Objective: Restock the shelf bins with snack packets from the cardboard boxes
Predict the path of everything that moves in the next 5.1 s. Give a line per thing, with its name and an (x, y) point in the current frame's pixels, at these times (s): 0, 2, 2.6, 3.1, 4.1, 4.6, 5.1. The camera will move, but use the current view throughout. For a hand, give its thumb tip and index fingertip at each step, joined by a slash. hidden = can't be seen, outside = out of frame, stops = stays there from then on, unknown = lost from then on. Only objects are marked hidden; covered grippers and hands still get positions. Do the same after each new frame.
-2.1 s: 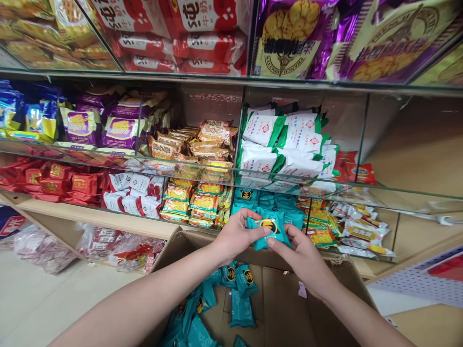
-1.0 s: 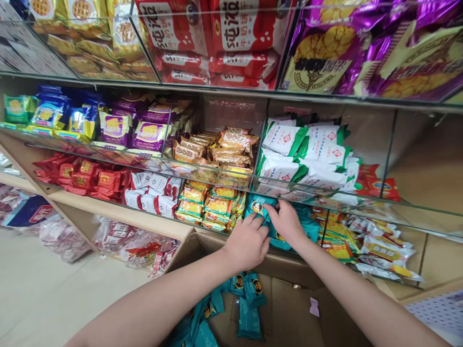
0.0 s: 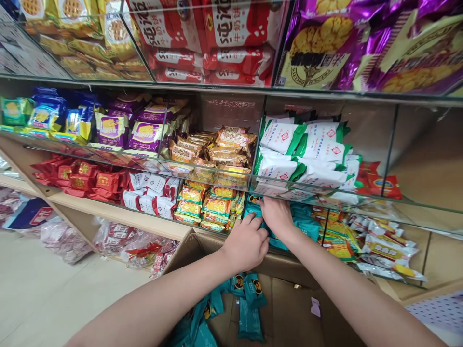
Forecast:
left hand: (269, 241)/(265, 240) (275, 243)/(283, 237) (305, 265)/(295, 251) (303, 257)/(290, 238) (276, 247)/(277, 247) (277, 247)/(277, 249) unknown
right hand: (261, 201)/(261, 198) outside (313, 242)/(307, 247) (312, 244)/(306, 241) unknown

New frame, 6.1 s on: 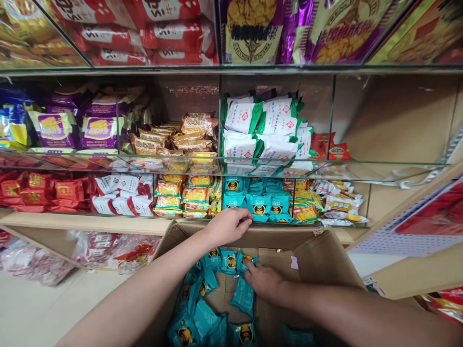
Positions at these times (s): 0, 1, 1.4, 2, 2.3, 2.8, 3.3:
teal snack packet: (249, 264) (246, 240) (258, 216) (255, 208) (251, 212) (254, 227) (254, 226)
left hand: (251, 221)/(253, 222) (250, 206)/(254, 212) (262, 213)/(255, 196) (261, 215)/(250, 192) (259, 222)/(254, 195) (259, 219)/(253, 220) (258, 206)/(251, 211)
right hand: (254, 278)/(247, 277) (256, 257)/(244, 236) (266, 206)/(264, 203) (260, 223)/(260, 210) (262, 224)/(262, 212) (264, 227)/(261, 216) (261, 220)/(261, 212)

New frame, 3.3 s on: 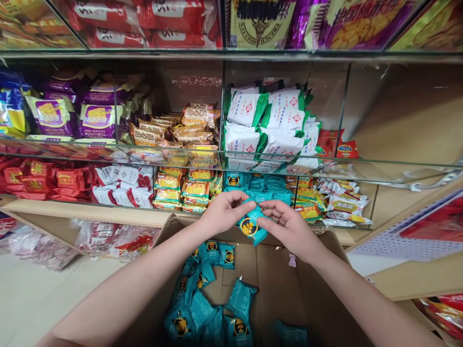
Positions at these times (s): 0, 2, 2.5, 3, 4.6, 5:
teal snack packet: (252, 224) (258, 182) stops
left hand: (257, 203)/(251, 208) (252, 218)/(256, 209) (253, 221)/(258, 216) (253, 221)/(258, 220) (248, 215)/(252, 216) (250, 217)/(253, 217)
right hand: (261, 217)/(261, 210) (264, 176)/(262, 174) unknown

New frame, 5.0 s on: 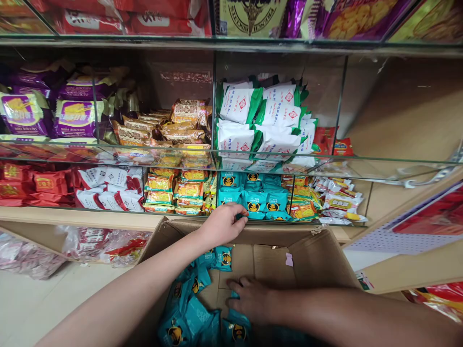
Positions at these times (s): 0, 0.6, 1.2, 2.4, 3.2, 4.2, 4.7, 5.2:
teal snack packet: (239, 307) (249, 220) (253, 216) (256, 206) hidden hidden hidden hidden
teal snack packet: (289, 338) (289, 338) (289, 338) (289, 338) (289, 338) (289, 338) (289, 338) outside
left hand: (245, 219)/(248, 218) (247, 197)/(250, 201) (244, 200)/(243, 209) (256, 212)/(247, 203) (246, 219)/(248, 218) (246, 222)/(250, 223) stops
right hand: (242, 321)/(229, 308) (248, 233)/(244, 205) (265, 198)/(269, 213) (256, 209)/(262, 194) (275, 182)/(272, 178) (270, 174)/(265, 173) (286, 331)/(289, 333) outside/(288, 340)

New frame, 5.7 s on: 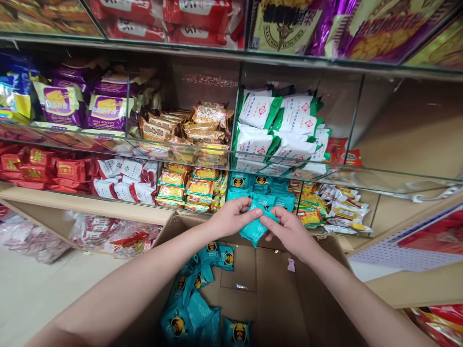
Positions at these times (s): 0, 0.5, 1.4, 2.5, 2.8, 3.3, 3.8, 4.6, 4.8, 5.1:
teal snack packet: hidden hidden hidden hidden hidden (300, 197) (275, 216) (282, 224) (278, 227) (275, 224)
teal snack packet: (256, 225) (268, 223) (256, 209) (255, 209) (255, 208) (253, 210) (266, 234) (262, 226) (262, 232) (263, 232)
left hand: (263, 211)/(255, 216) (265, 208)/(258, 210) (257, 206)/(243, 205) (255, 204)/(245, 206) (255, 203)/(246, 206) (254, 201)/(254, 197) (275, 226)/(268, 212) (265, 201)/(266, 213) (277, 221)/(271, 217) (278, 223)/(270, 217)
right hand: (262, 216)/(267, 223) (268, 224)/(267, 221) (276, 179)/(272, 176) (281, 178)/(278, 176) (283, 181)/(278, 182) (295, 208)/(300, 200) (286, 231)/(290, 204) (293, 236)/(293, 244) (293, 237)/(287, 246) (291, 228)/(291, 212)

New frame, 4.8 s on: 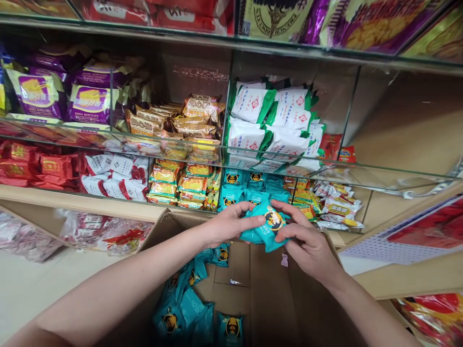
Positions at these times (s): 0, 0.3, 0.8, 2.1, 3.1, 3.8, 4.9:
teal snack packet: (269, 225) (267, 222) (264, 224) (284, 186) hidden hidden hidden
teal snack packet: (250, 231) (251, 230) (263, 248) (248, 230) (248, 230) (248, 230) (259, 216)
left hand: (268, 220)/(263, 215) (269, 221)/(262, 215) (273, 240)/(272, 233) (257, 220)/(254, 223) (255, 224)/(256, 227) (255, 224)/(256, 226) (255, 206)/(254, 190)
right hand: (285, 235)/(278, 244) (283, 226)/(283, 209) (276, 228)/(276, 209) (288, 194)/(282, 181) (275, 176)/(271, 173) unknown

